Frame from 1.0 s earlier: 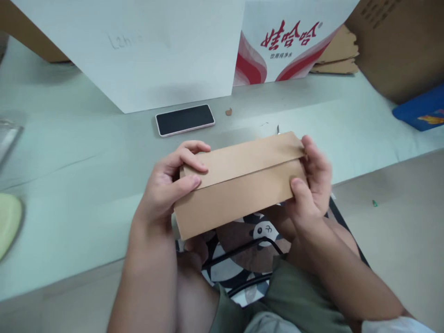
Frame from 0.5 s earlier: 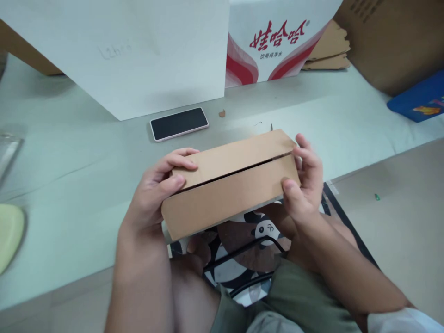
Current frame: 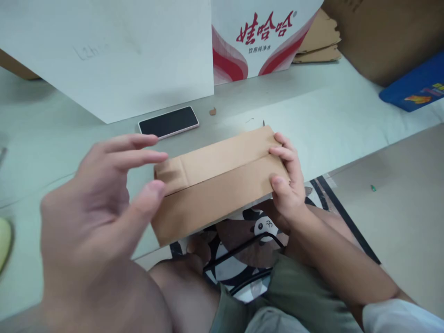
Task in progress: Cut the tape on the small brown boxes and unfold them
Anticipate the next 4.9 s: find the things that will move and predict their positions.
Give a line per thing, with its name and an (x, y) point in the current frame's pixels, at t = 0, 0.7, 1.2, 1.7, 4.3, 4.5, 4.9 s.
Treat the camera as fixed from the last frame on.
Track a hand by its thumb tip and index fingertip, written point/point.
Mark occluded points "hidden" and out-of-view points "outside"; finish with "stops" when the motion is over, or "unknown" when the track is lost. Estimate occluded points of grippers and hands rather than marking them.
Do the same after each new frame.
small brown cardboard box: (219, 185) (233, 175) (201, 150) (248, 149) (265, 149) (267, 147) (270, 150)
white utility knife: (259, 126) (259, 126) (259, 126) hidden (358, 233) (335, 209) (356, 215)
left hand: (168, 178)/(176, 161) (225, 216)/(232, 174) (162, 156)/(162, 142) (213, 162)/(209, 145) (262, 181)/(261, 154) (263, 176)/(261, 151) (263, 176)/(259, 150)
right hand: (271, 178)/(266, 152) (272, 182)/(265, 147) (262, 183)/(251, 152) (277, 197)/(266, 167) (355, 234)/(341, 242) (338, 216)/(333, 227) (376, 221)/(358, 234)

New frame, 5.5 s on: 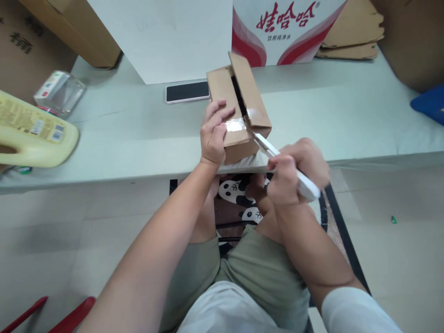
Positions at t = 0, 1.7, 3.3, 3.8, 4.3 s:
small brown cardboard box: (238, 109) (252, 118) (252, 156) (243, 157) (229, 147)
left hand: (224, 125)/(234, 111) (228, 157)/(219, 135) (200, 143)/(193, 143) (188, 133)/(187, 137) (161, 118)/(179, 122)
right hand: (285, 154)/(273, 171) (258, 148)/(265, 136) (299, 149)/(289, 152) (300, 141)/(307, 143) (263, 157)/(268, 168)

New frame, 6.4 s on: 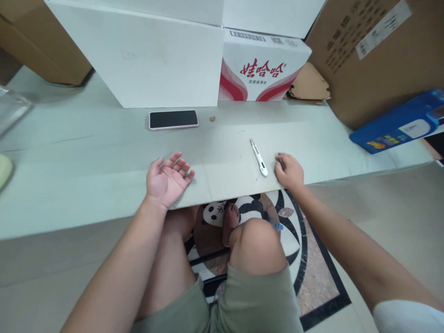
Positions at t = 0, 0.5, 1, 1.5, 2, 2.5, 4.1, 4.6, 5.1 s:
small brown cardboard box: (49, 46) (49, 46) (49, 46) (49, 46) (46, 42) (56, 91) (214, 172) (214, 173) (193, 155)
left hand: (165, 157)/(178, 156) (185, 155)/(191, 160) (113, 146)/(119, 156) (68, 143)/(84, 154) (70, 142)/(81, 155) outside (161, 147)/(158, 146) (168, 159)/(171, 161) (127, 135)/(137, 137)
right hand: (276, 164)/(273, 160) (276, 165)/(273, 161) (260, 154)/(263, 155) (101, 125)/(99, 122) outside (32, 89)/(35, 92) (242, 164)/(255, 139) (246, 164)/(244, 145) (247, 156)/(242, 148)

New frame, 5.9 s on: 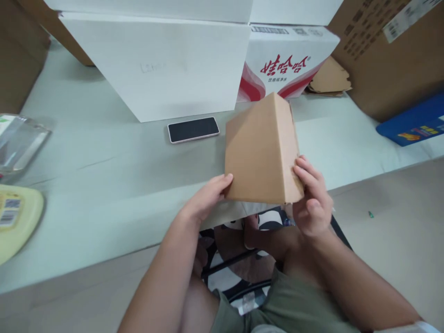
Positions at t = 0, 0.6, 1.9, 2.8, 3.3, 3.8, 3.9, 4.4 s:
small brown cardboard box: (262, 153) (268, 154) (275, 150) (278, 151) (280, 152) (277, 151) (276, 152) (247, 149)
white utility knife: hidden hidden (322, 208) (330, 214) (344, 224) (372, 177) (329, 166) (277, 154)
left hand: (233, 173)/(241, 178) (263, 196)/(273, 176) (280, 197)/(281, 174) (280, 197)/(282, 176) (278, 196)/(280, 175) (270, 194)/(272, 171) (267, 192)/(270, 170) (233, 188)/(222, 168)
right hand: (307, 205)/(293, 169) (301, 186)/(291, 169) (314, 220)/(303, 215) (317, 221)/(313, 227) (336, 235)/(325, 238) (358, 188)/(348, 170) (313, 174)/(318, 163) (282, 167)/(270, 171)

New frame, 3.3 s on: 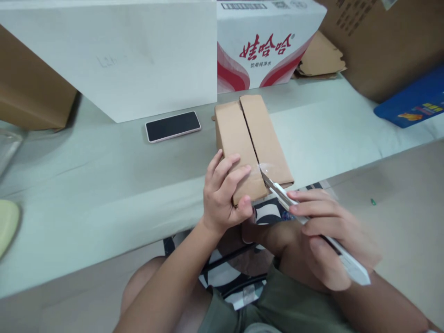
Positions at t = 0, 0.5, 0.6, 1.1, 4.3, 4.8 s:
small brown cardboard box: (251, 146) (247, 146) (247, 146) (219, 142) (249, 157) (215, 183)
white utility knife: (312, 227) (350, 168) (310, 156) (273, 161) stops
left hand: (250, 196)/(253, 172) (241, 193)/(245, 168) (239, 191)/(242, 167) (204, 189)/(193, 168) unknown
right hand: (309, 237)/(298, 241) (339, 181)/(329, 161) (296, 167)/(301, 155) (264, 161)/(255, 165) (305, 168)/(301, 153) (290, 166)/(292, 151)

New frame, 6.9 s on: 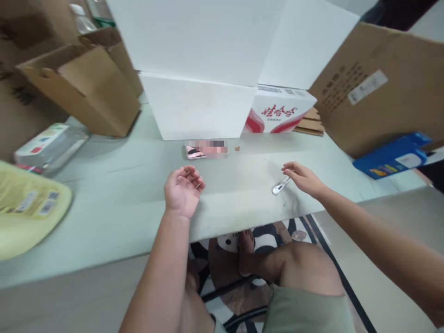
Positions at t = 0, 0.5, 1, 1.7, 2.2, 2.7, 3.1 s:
small brown cardboard box: (87, 91) (87, 91) (107, 96) (237, 196) (234, 186) (244, 187) (245, 187)
left hand: (183, 168)/(190, 170) (117, 181)/(121, 183) (103, 181)/(111, 184) (127, 171)/(159, 170) (201, 168)/(217, 173) (220, 186)/(224, 179) (223, 189)/(214, 161)
right hand: (283, 170)/(281, 168) (157, 154)/(152, 149) (81, 107)/(81, 108) (282, 197)/(277, 201) (306, 209)/(274, 183) (287, 196)/(290, 178) (283, 195)/(296, 167)

